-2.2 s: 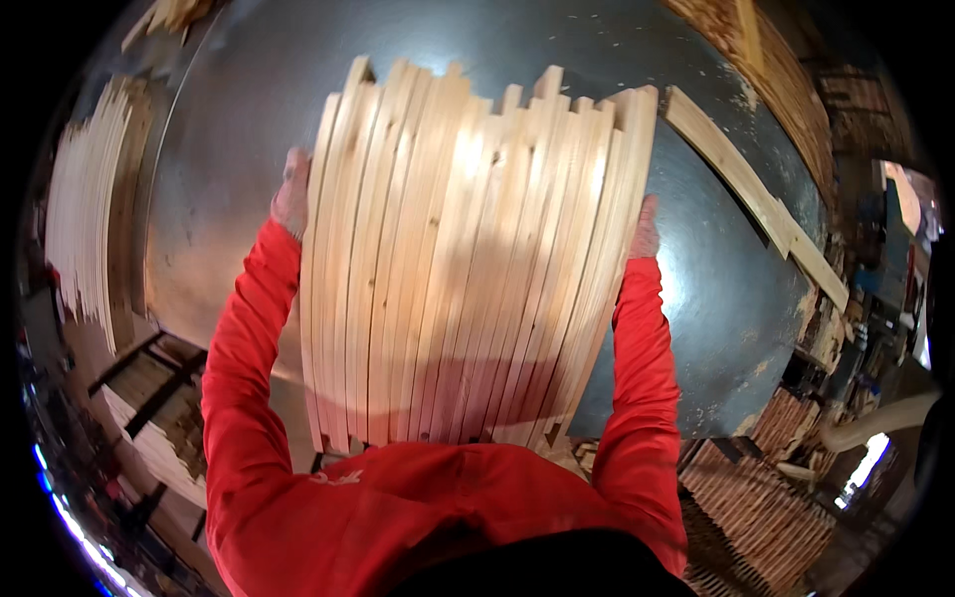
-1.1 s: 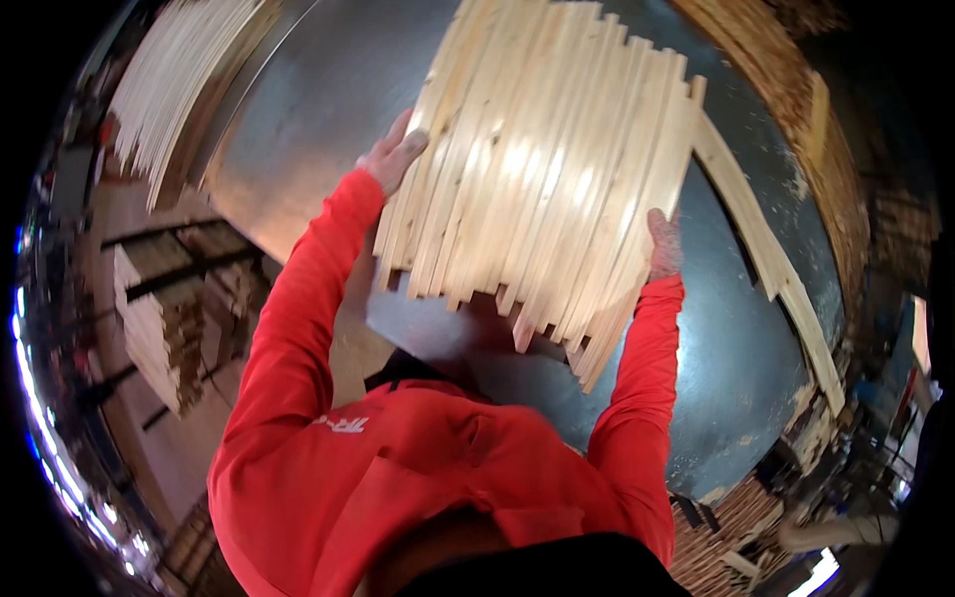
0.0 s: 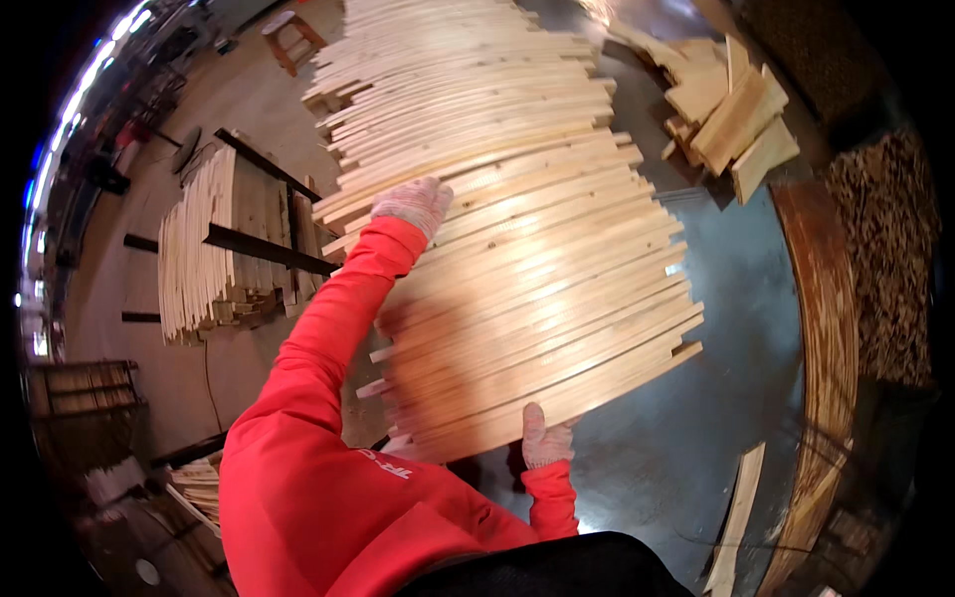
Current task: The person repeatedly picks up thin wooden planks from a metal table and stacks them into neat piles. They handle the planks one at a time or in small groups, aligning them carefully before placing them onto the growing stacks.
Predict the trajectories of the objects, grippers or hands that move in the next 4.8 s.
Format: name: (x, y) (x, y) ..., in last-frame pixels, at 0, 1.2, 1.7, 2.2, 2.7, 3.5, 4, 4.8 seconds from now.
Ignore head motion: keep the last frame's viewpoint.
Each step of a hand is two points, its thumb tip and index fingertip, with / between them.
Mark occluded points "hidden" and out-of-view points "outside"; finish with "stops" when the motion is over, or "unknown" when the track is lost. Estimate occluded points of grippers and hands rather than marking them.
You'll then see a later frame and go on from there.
wide bundle of pale planks: (522, 291) (540, 324) stops
pale planks gathered into a stack: hidden (663, 568) (741, 563) (758, 554) (711, 574) (642, 577) (664, 534) (637, 549)
small bunch of pine planks: hidden (727, 585) (721, 580) (729, 577) outside (662, 596) (658, 596) (639, 591)
thin knotty plank: hidden hidden hidden hidden hidden (652, 588) (635, 571) (634, 555)
left hand: (452, 197)/(434, 193) (654, 575)/(654, 562) (711, 569)/(744, 552) (756, 553)/(760, 544) (697, 580)/(697, 570) (643, 584)/(643, 566) (639, 548)/(646, 528) (609, 567)/(630, 524)
right hand: (528, 411)/(579, 409) (691, 583)/(686, 587) outside outside/(719, 591) outside/(710, 589) (617, 596)/outside (610, 596)/outside outside/(603, 576)

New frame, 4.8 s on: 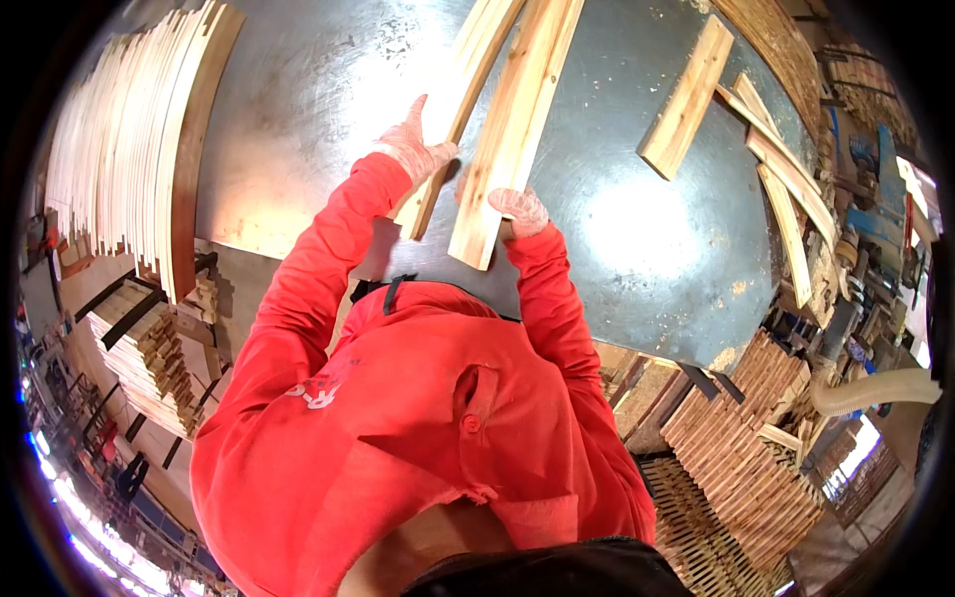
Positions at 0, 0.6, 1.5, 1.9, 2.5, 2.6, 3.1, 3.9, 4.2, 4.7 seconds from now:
pale planks gathered into a stack: (463, 104) (476, 84) (435, 127) stops
small bunch of pine planks: (516, 127) (494, 88) hidden hidden hidden hidden hidden hidden hidden hidden
thin pale plank: hidden hidden (787, 264) (776, 254) (703, 155) (674, 168) (660, 197) hidden hidden hidden
bunch of knotty planks: hidden hidden (778, 159) (729, 172) (616, 184) (633, 168) (638, 194) (618, 161) (596, 185) (596, 162)
thin pine plank: hidden hidden hidden hidden (541, 155) (559, 165) (459, 122) (468, 131) stops
flat pine plank: hidden hidden hidden (682, 111) (682, 111) (682, 111) (682, 111) (626, 94) (604, 81) (521, 144)
left hand: (458, 149)/(418, 98) (459, 166)/(404, 106) (786, 108)/(782, 82) (743, 154)/(739, 125) (594, 165)/(572, 175) (609, 163)/(577, 166) (490, 148)/(466, 148) (598, 153)/(587, 87) (623, 124)/(618, 74) (565, 160)/(542, 147)
right hand: (489, 192)/(477, 165) (484, 200)/(524, 158) (748, 250)/(746, 239) (741, 218)/(739, 205) (660, 249)/(671, 222) (630, 276)/(673, 234) (644, 281)/(633, 224) (593, 212)/(654, 189) (608, 231)/(629, 207) (587, 185)/(614, 162)

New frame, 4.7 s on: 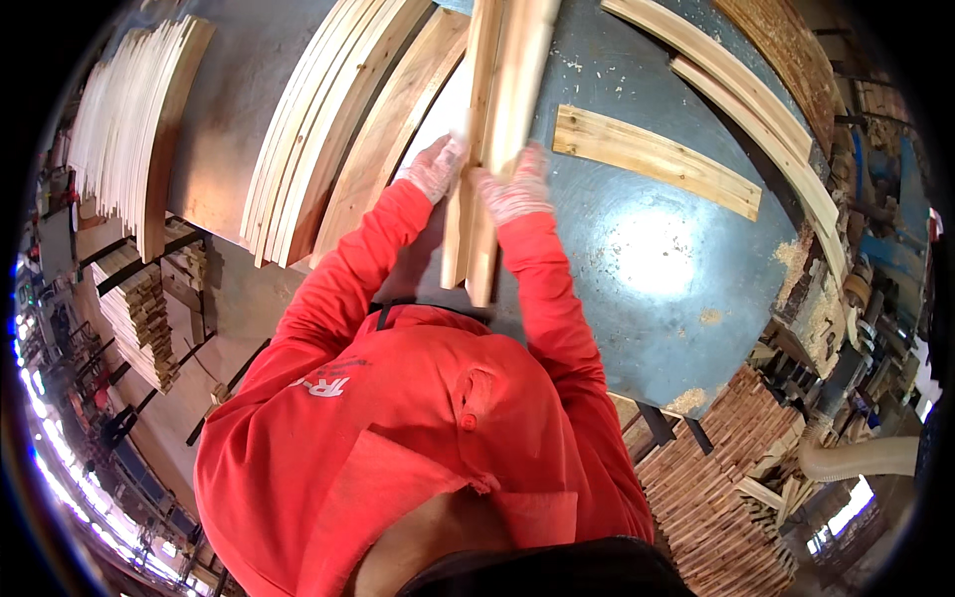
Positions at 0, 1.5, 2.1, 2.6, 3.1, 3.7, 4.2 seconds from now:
pale planks gathered into a stack: (321, 127) (321, 127) (348, 102) (346, 111) stops
bunch of knotty planks: (500, 149) (500, 135) (390, 99) hidden hidden hidden hidden
thin pine plank: (388, 134) (388, 134) (368, 118) hidden hidden hidden hidden
yellowish knotty plank: (657, 155) (513, 143) hidden hidden hidden hidden hidden
pair of pale planks: (716, 67) (716, 67) (716, 67) outside (567, 99) (472, 92) (409, 104)
pair of pinkish planks: hidden hidden hidden (587, 26) (587, 26) (649, 82) (649, 100)
left hand: (457, 147)/(451, 138) (435, 152)/(405, 111) (253, 136)/(254, 135) (482, 171)/(473, 147) (548, 169)/(562, 173) (444, 184)/(401, 154) (495, 189)/(471, 147)
right hand: (480, 174)/(523, 148) (484, 79)/(564, 59) (366, 75)/(441, 46) (607, 59)/(625, 4) (585, 104)/(576, 97) (635, 125)/(646, 57) (633, 75)/(632, 52)

